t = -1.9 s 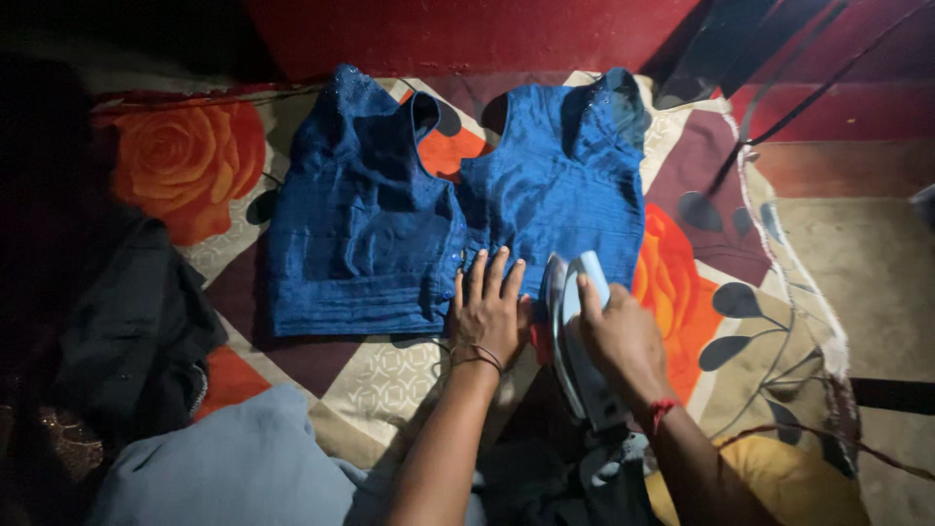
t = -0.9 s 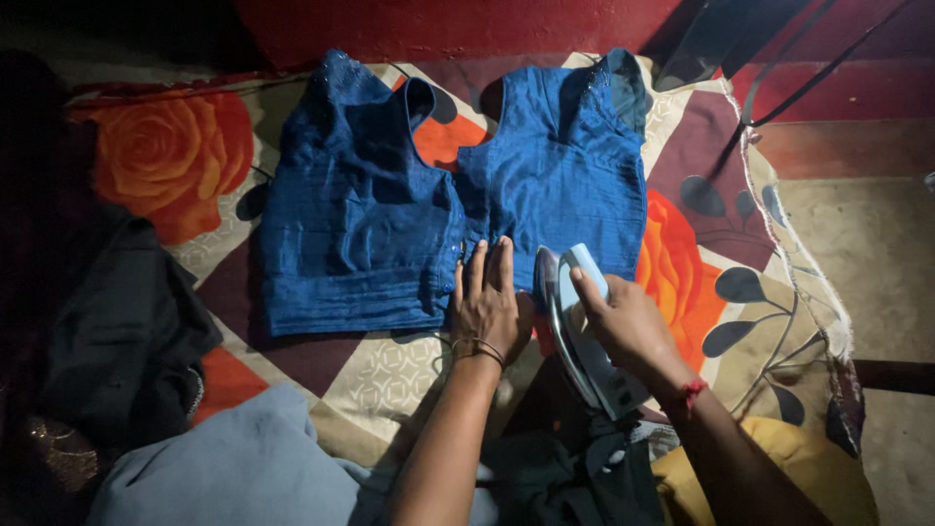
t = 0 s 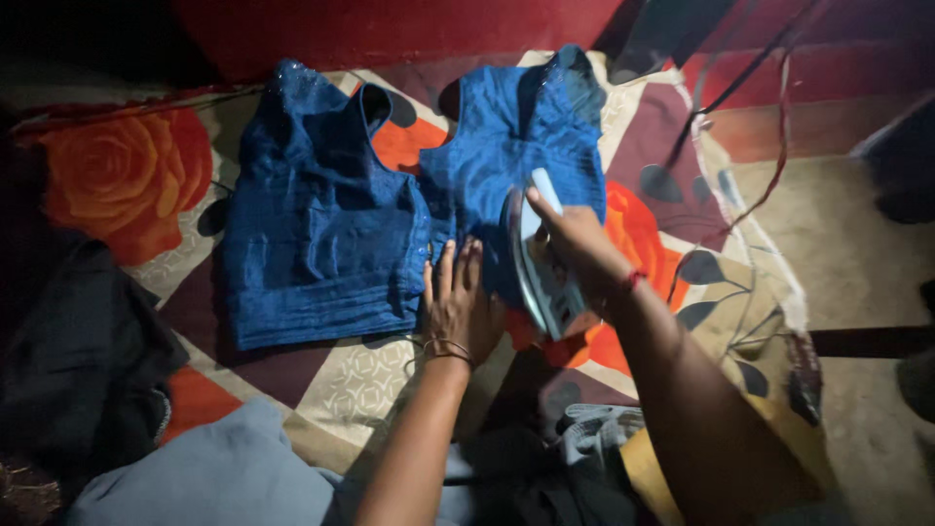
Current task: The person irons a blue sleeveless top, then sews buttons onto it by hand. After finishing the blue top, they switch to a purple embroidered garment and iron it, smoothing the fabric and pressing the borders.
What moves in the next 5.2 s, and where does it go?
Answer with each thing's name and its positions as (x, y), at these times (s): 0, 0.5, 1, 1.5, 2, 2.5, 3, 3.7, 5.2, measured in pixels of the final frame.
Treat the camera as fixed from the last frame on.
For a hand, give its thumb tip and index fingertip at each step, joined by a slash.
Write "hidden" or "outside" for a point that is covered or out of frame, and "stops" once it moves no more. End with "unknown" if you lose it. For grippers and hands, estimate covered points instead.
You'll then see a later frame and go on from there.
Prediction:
light blue and white clothes iron: (542, 257) (706, 213) (805, 160) (807, 176) (804, 167) (727, 206) stops
left hand: (495, 299)/(474, 244) (542, 269)/(534, 225) (554, 255)/(551, 203) (561, 241)/(550, 193) (551, 253)/(536, 209) (512, 372)/(519, 316) (405, 330)/(404, 318) (376, 320)/(382, 303) (393, 275)/(396, 269)
right hand: (534, 195)/(540, 240) (713, 197)/(707, 194) (754, 180)/(778, 180) (705, 195)/(732, 208) (675, 202)/(734, 209) (571, 249)/(592, 229) (441, 319)/(439, 301) (465, 268)/(472, 258) (460, 257)/(467, 254)

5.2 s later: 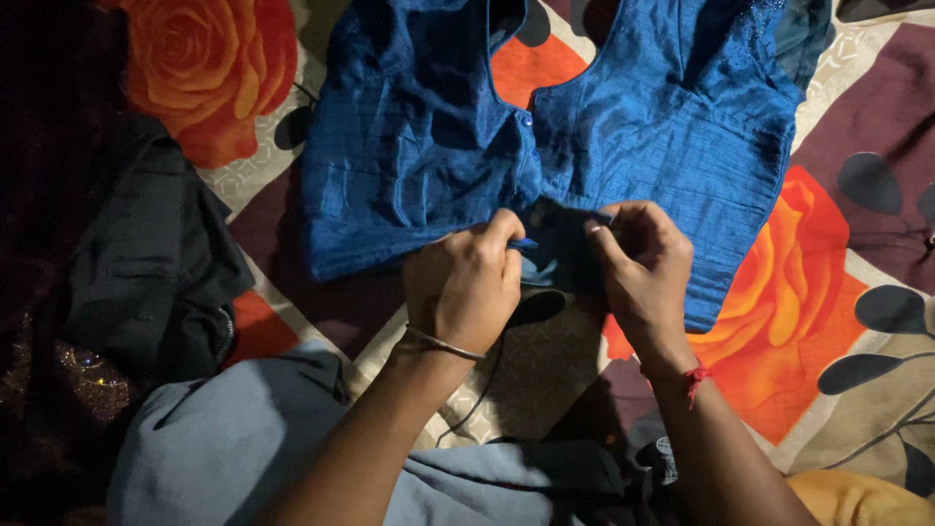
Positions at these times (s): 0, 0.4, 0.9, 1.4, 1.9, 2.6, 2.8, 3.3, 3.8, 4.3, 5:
blue satin blouse: (544, 146) (544, 146) (544, 146) (544, 146) (544, 146) (544, 146) (544, 146) (544, 146) (530, 187) (536, 277) (531, 250)
left hand: (509, 241)/(515, 233) (530, 254)/(523, 249) (533, 252)/(528, 254) (507, 242)/(535, 217) (530, 252)/(543, 228) (512, 252)/(517, 255) (496, 257)/(502, 264) (469, 269)/(475, 262) (389, 285)/(396, 286) (458, 261)/(462, 254) (516, 214)/(509, 207)
right hand: (593, 224)/(603, 222) (554, 247)/(551, 242) (552, 259)/(548, 250) (549, 262)/(545, 240) (556, 250)/(556, 232) (544, 297)/(530, 280) (535, 310)/(529, 293) (568, 301)/(574, 281) (716, 325)/(709, 310) (657, 314)/(664, 299) (538, 226)/(532, 205)

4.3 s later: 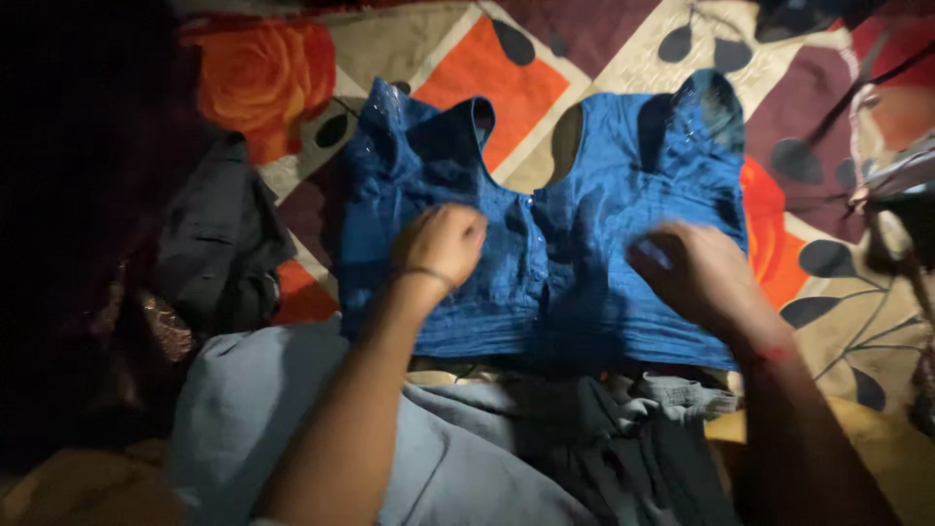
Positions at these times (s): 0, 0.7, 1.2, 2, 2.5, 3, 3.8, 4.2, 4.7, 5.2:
blue satin blouse: (541, 241) (534, 225) (534, 233) (537, 257) (542, 261) (539, 253) stops
left hand: (480, 231)/(481, 227) (521, 198)/(515, 193) (518, 201)/(513, 208) (518, 221)/(514, 228) (521, 230)/(514, 224) (526, 211)/(523, 205) (524, 210)/(525, 221) (528, 214)/(520, 221) (535, 233)/(526, 222) (536, 226)/(526, 226)
right hand: (634, 261)/(639, 253) (539, 206)/(533, 189) (532, 210)/(533, 192) (533, 229)/(534, 216) (538, 233)/(539, 218) (536, 223)/(542, 202) (534, 219)/(541, 203) (537, 217)/(542, 208) (541, 222)/(544, 213) (546, 220)/(545, 218)

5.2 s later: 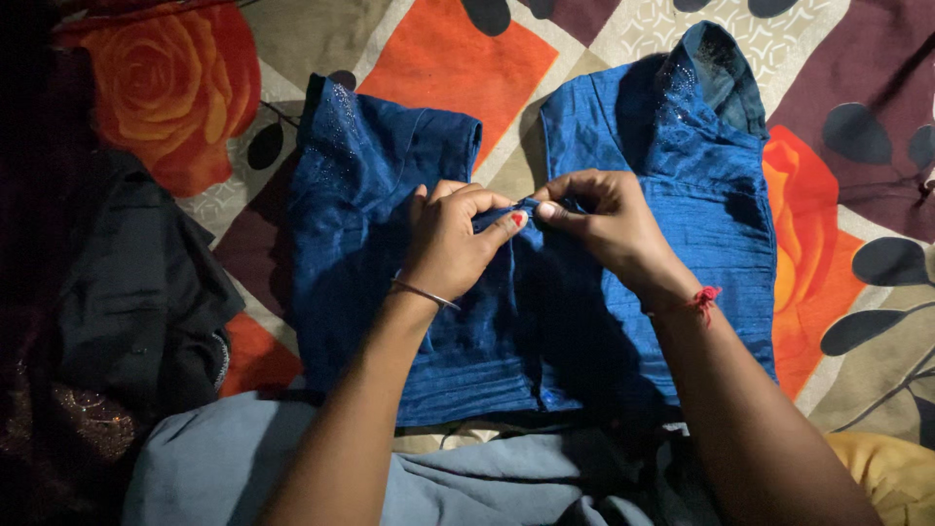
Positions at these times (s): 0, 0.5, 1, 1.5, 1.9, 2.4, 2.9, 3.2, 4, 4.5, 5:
blue satin blouse: (529, 256) (531, 252) (528, 255) (526, 255) (533, 260) (528, 259) (518, 251) (523, 238) stops
left hand: (525, 220)/(513, 218) (520, 214)/(513, 207) (529, 233)/(513, 217) (511, 199)/(501, 206) (504, 202)/(479, 192) (483, 254)/(474, 233) (479, 209)/(467, 199) (483, 195)/(476, 192) (490, 180)/(496, 182) (494, 180)/(498, 194) (497, 192)/(496, 189)
right hand: (539, 212)/(537, 206) (535, 203)/(545, 183) (530, 203)/(556, 172) (529, 202)/(559, 180) (551, 218)/(564, 189) (535, 292)/(541, 245) (515, 231)/(511, 196) (513, 212)/(520, 195) (500, 204)/(506, 185) (504, 201)/(513, 184) (514, 203)/(522, 185)

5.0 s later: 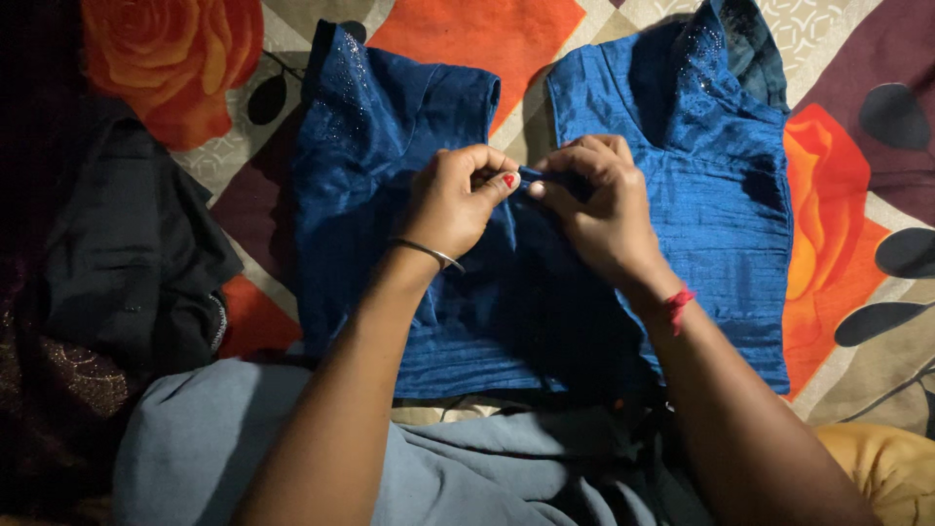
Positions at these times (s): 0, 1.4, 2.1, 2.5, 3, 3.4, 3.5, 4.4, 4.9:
blue satin blouse: (538, 226) (557, 228) (551, 224) (538, 229) (532, 237) (531, 228) (528, 225) (522, 225) (520, 226)
left hand: (516, 178)/(514, 176) (546, 208)/(525, 185) (492, 181)/(490, 153) (515, 216)/(516, 220) (520, 279)/(519, 276) (521, 272)/(519, 266) (526, 267)/(525, 257) (519, 249)/(522, 240) (530, 254)/(522, 245)
right hand: (534, 191)/(544, 172) (559, 181)/(563, 180) (561, 187)/(573, 157) (564, 217)/(568, 213) (534, 318)/(560, 289) (572, 271)/(580, 253) (580, 261)/(581, 243) (550, 252)/(568, 250) (547, 254)/(567, 250)

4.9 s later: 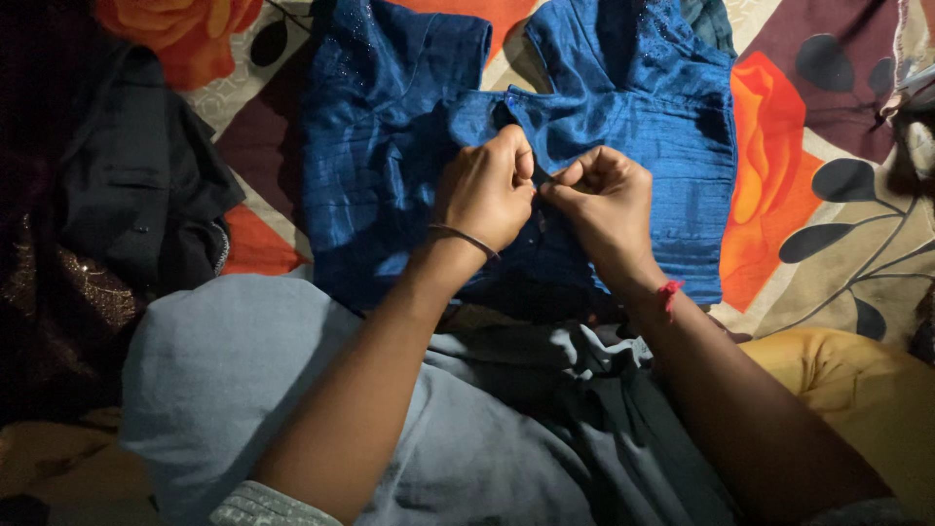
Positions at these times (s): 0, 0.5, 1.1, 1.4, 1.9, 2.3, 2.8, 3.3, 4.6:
blue satin blouse: (519, 161) (517, 163) (517, 163) (528, 163) (522, 163) (520, 164) (519, 159) (505, 178) (505, 178)
left hand: (529, 183)/(522, 171) (531, 185)/(522, 176) (526, 175)/(529, 164) (535, 179)/(519, 172) (521, 186)/(498, 180) (521, 185)/(497, 181) (508, 209)/(492, 170) (348, 273)/(345, 255) (489, 267)/(482, 216)
right hand: (545, 186)/(564, 180) (544, 187)/(564, 184) (557, 182)/(566, 175) (548, 191)/(574, 160) (534, 202)/(564, 154) (536, 194)/(539, 194) (528, 215)/(526, 206) (647, 247)/(664, 192) (531, 290)/(556, 200)

